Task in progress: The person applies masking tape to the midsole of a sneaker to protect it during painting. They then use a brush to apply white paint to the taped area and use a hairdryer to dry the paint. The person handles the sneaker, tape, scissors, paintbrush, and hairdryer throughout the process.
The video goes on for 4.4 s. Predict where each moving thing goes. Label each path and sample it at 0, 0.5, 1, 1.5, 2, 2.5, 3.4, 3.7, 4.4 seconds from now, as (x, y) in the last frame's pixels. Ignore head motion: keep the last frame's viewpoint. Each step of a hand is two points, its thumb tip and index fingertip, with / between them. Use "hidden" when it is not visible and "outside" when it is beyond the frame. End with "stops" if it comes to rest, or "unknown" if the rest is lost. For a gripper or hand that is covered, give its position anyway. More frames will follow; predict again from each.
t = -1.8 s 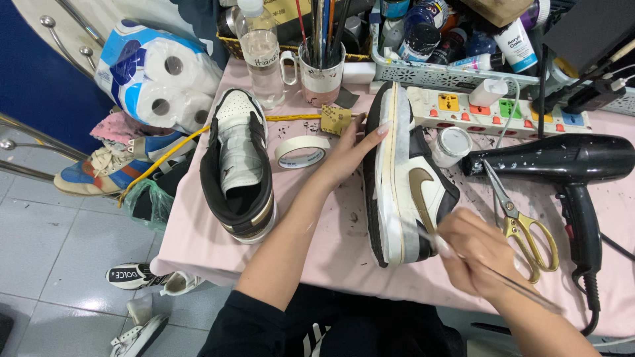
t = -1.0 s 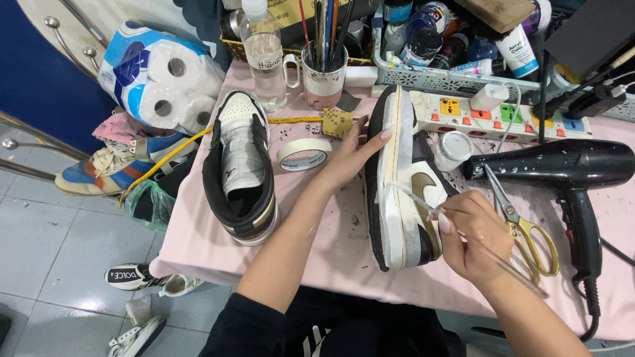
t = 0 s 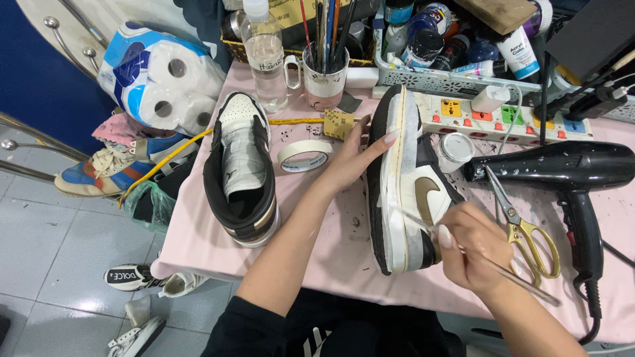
thin paintbrush: (476, 257) (465, 200) (493, 227) (472, 248) (472, 215) (498, 185) (487, 270) (474, 244) (477, 335)
left hand: (389, 138)/(371, 116) (392, 140)/(372, 116) (392, 141)/(373, 116) (375, 132)/(372, 118) stops
right hand: (440, 220)/(451, 231) (449, 184)/(455, 191) (461, 211)/(466, 222) (439, 216)/(448, 226) (439, 179)/(451, 186) (460, 154)/(467, 164) (444, 238)/(458, 251) (441, 215)/(450, 223) (480, 326)/(469, 326)

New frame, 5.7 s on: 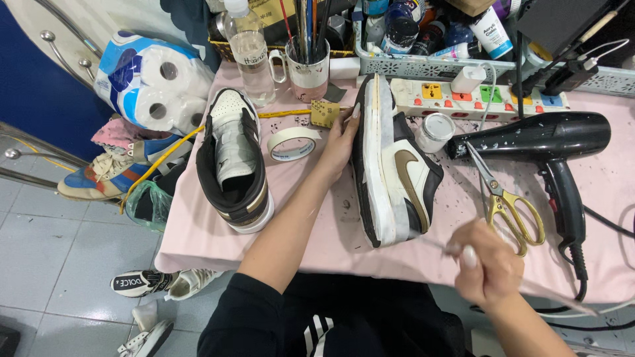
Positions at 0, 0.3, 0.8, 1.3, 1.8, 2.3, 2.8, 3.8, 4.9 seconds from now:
thin paintbrush: (496, 272) (452, 266) (469, 252) (462, 288) (464, 295) (447, 307) (480, 277) (455, 177) (458, 118)
right hand: (458, 245)/(460, 247) (428, 239)/(434, 245) (449, 229)/(449, 231) (450, 268)/(444, 267) (456, 278)/(449, 281) (439, 291)/(442, 288) (466, 253)/(466, 247) (421, 161)/(425, 166) (426, 115)/(431, 125)

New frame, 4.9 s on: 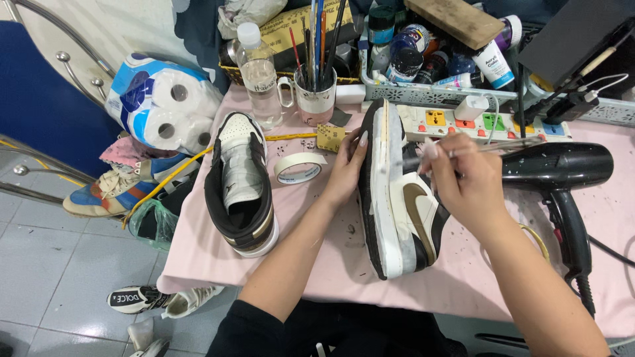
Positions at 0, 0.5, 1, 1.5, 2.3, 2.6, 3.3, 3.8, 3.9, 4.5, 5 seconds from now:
thin paintbrush: (464, 152) (458, 209) (453, 185) (468, 165) (452, 233) (474, 223) (466, 259) (456, 275) (462, 300) (469, 294) (485, 272)
right hand: (432, 148)/(438, 158) (430, 192)/(437, 194) (430, 168)/(437, 177) (440, 148)/(447, 156) (426, 214)/(435, 220) (439, 201)/(444, 205) (437, 234)/(440, 237) (438, 261)/(445, 266) (440, 278)/(448, 287) (451, 276)/(457, 285) (464, 264)/(466, 273)

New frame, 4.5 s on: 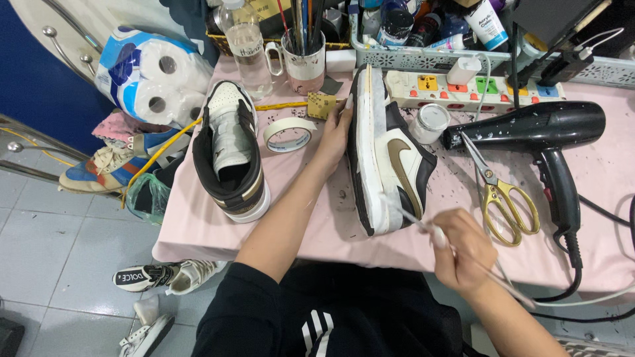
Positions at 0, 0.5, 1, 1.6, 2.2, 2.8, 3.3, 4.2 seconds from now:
thin paintbrush: (457, 251) (474, 228) (462, 254) (467, 208) (431, 143) (446, 127) (514, 89) (458, 212)
right hand: (434, 225)/(440, 233) (446, 212)/(448, 220) (436, 232)/(444, 238) (438, 199)/(442, 210) (411, 136)/(416, 144) (424, 126)/(429, 136) (470, 75)/(464, 83) (538, 173)/(547, 176)

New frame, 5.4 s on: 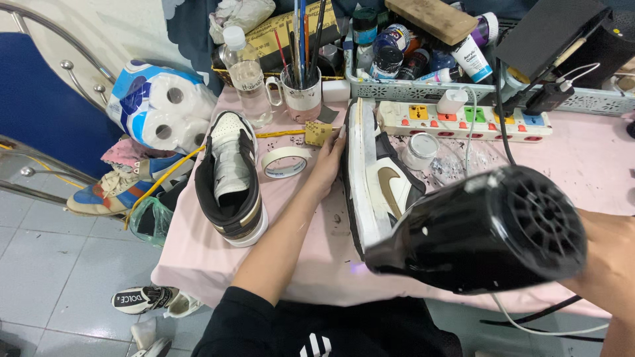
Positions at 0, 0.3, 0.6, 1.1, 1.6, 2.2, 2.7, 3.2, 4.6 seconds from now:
black hairdryer: (481, 233) (485, 223) (501, 220) (501, 246) (506, 194) (510, 250) (508, 206) (507, 274) (496, 234)
right hand: (545, 265)/(547, 243) (540, 249)/(541, 228) (540, 250)/(545, 226) (540, 245)/(548, 222) (533, 235)/(542, 213) (543, 241)/(553, 222) (541, 232)/(551, 214) (543, 237)/(555, 220) (556, 239)/(571, 225)

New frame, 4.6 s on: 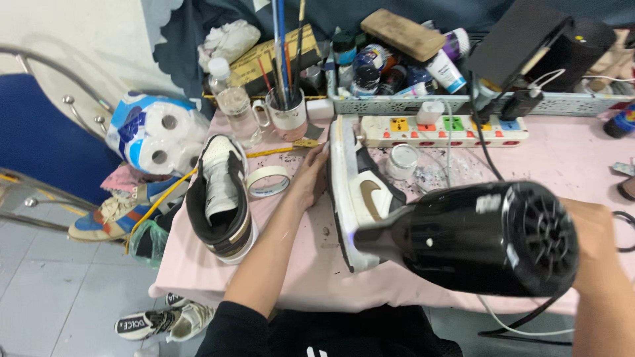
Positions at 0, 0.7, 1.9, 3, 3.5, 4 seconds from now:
black hairdryer: (474, 239) (462, 220) (461, 208) (433, 115) (407, 97) (398, 94)
left hand: (326, 151)/(328, 144) (326, 152)/(329, 146) (327, 151)/(330, 145) (313, 150)/(319, 140) (316, 136)/(322, 124) (345, 122)/(348, 117)
right hand: (529, 241)/(541, 227) (511, 240)/(523, 227) (502, 224)/(515, 219) (454, 151)/(470, 133) (449, 142)/(453, 104) (436, 127)/(439, 95)

